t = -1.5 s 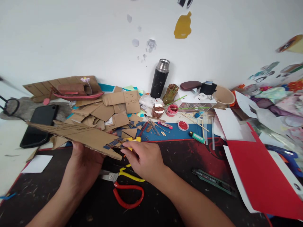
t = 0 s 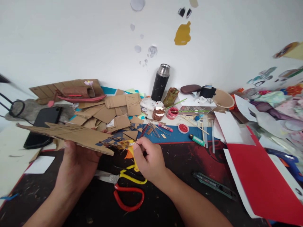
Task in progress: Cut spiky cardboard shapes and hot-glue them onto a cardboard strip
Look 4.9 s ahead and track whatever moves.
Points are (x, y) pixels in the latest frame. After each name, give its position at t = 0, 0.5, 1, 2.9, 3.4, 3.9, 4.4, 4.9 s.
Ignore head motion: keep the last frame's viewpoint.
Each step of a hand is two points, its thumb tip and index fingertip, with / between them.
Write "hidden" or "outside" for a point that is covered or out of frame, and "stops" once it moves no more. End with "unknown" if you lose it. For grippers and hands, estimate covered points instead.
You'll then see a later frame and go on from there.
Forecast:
spiky cardboard cutout: (73, 135) (65, 135) (47, 138) hidden (64, 133) (69, 136) stops
thin wooden stick: (133, 144) (133, 144) hidden (115, 152) (116, 149) (116, 147) stops
left hand: (67, 139)/(86, 127) (56, 139)/(80, 125) (31, 144)/(71, 120) unknown
right hand: (133, 146)/(135, 154) (129, 148)/(140, 161) (110, 170)/(110, 167) (123, 145)/(122, 159) (121, 147)/(122, 155) (121, 152)/(123, 148) (126, 149)/(123, 151) (124, 149)/(123, 148)

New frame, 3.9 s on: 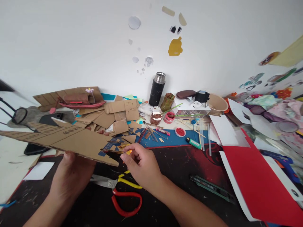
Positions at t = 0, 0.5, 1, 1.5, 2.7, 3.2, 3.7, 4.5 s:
left hand: (70, 145)/(82, 128) (72, 147)/(89, 130) (69, 144)/(84, 130) (76, 147)/(92, 132) (78, 148)/(89, 130) (70, 144)/(84, 130) unknown

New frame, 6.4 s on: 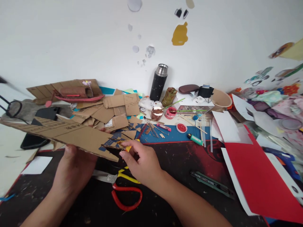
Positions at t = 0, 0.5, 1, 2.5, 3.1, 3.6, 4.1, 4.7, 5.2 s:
spiky cardboard cutout: (72, 135) (80, 135) (82, 135) (73, 135) (83, 139) (87, 130) (81, 130) (85, 130) (86, 130)
left hand: (72, 140)/(89, 127) (78, 137)/(92, 126) (80, 136)/(94, 127) (70, 135)/(91, 125) (81, 143)/(97, 132) (96, 141)/(92, 136) (90, 137)/(87, 133) (95, 140)/(91, 135) (95, 139)/(90, 137)
right hand: (118, 153)/(119, 145) (117, 155)/(118, 146) (119, 153)/(118, 147) (122, 149)/(120, 142) (121, 149)/(119, 142) (121, 147)/(121, 147) (126, 142)/(124, 147) (124, 143)/(124, 150) (123, 143)/(123, 150)

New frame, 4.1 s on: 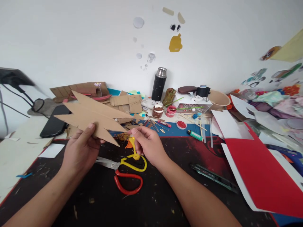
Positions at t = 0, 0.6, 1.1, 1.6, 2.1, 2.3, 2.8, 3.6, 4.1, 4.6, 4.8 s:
spiky cardboard cutout: (92, 117) (95, 118) (95, 118) (96, 117) (86, 114) (77, 118) (80, 133) (88, 126) (86, 125) stops
left hand: (99, 123)/(96, 122) (102, 125)/(99, 123) (103, 125)/(98, 125) (103, 125)/(100, 123) (101, 127)/(95, 133) (102, 126)/(99, 125) (96, 125)/(94, 126) (112, 141)/(110, 119) (95, 135)/(93, 110) (84, 119)/(89, 117) (85, 117)/(89, 117)
right hand: (128, 128)/(127, 135) (127, 132)/(127, 139) (126, 132)/(126, 139) (126, 132)/(127, 139) (134, 123)/(128, 134) (138, 120)/(132, 132) (134, 122)/(129, 136) (127, 129)/(133, 140) (124, 132)/(130, 143) (124, 131)/(125, 143) (124, 131)/(125, 143)

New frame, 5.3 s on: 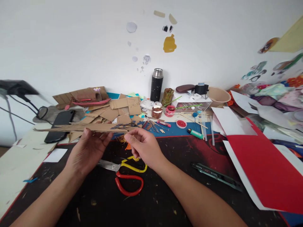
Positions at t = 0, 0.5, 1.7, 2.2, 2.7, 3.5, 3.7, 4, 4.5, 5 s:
spiky cardboard cutout: (88, 127) (89, 128) (87, 127) (81, 125) (75, 123) (68, 123) (70, 123) stops
yellow hot glue gun: (125, 140) (125, 140) (125, 140) (125, 140) (124, 143) (111, 132) (107, 127) (106, 126) (86, 138) (92, 134)
left hand: (90, 127)/(93, 123) (92, 128)/(98, 122) (88, 126)/(94, 122) (84, 122)/(90, 117) (81, 120)/(85, 118) (70, 118)/(77, 121) (70, 118)/(78, 120) (71, 119)/(79, 119) (72, 118)/(79, 120) (73, 117)/(83, 119)
right hand: (120, 133)/(127, 139) (123, 133)/(128, 136) (123, 134)/(126, 138) (129, 140)/(138, 144) (130, 148)/(139, 150) (127, 135)/(135, 142) (132, 128)/(140, 147) (135, 126)/(129, 138) (131, 136)/(126, 153) (132, 135)/(122, 146)

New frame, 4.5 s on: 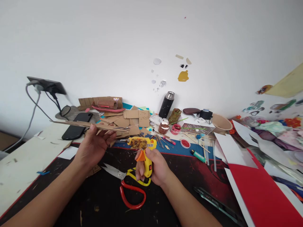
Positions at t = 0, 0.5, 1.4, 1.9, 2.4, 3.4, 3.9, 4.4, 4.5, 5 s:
yellow hot glue gun: (145, 144) (147, 142) (149, 141) (149, 140) (150, 140) (151, 140) stops
right hand: (147, 147)/(136, 162) (147, 146)/(133, 155) (143, 144)/(138, 157) (143, 141)/(140, 156) (143, 141)/(140, 156) (143, 141)/(141, 157) stops

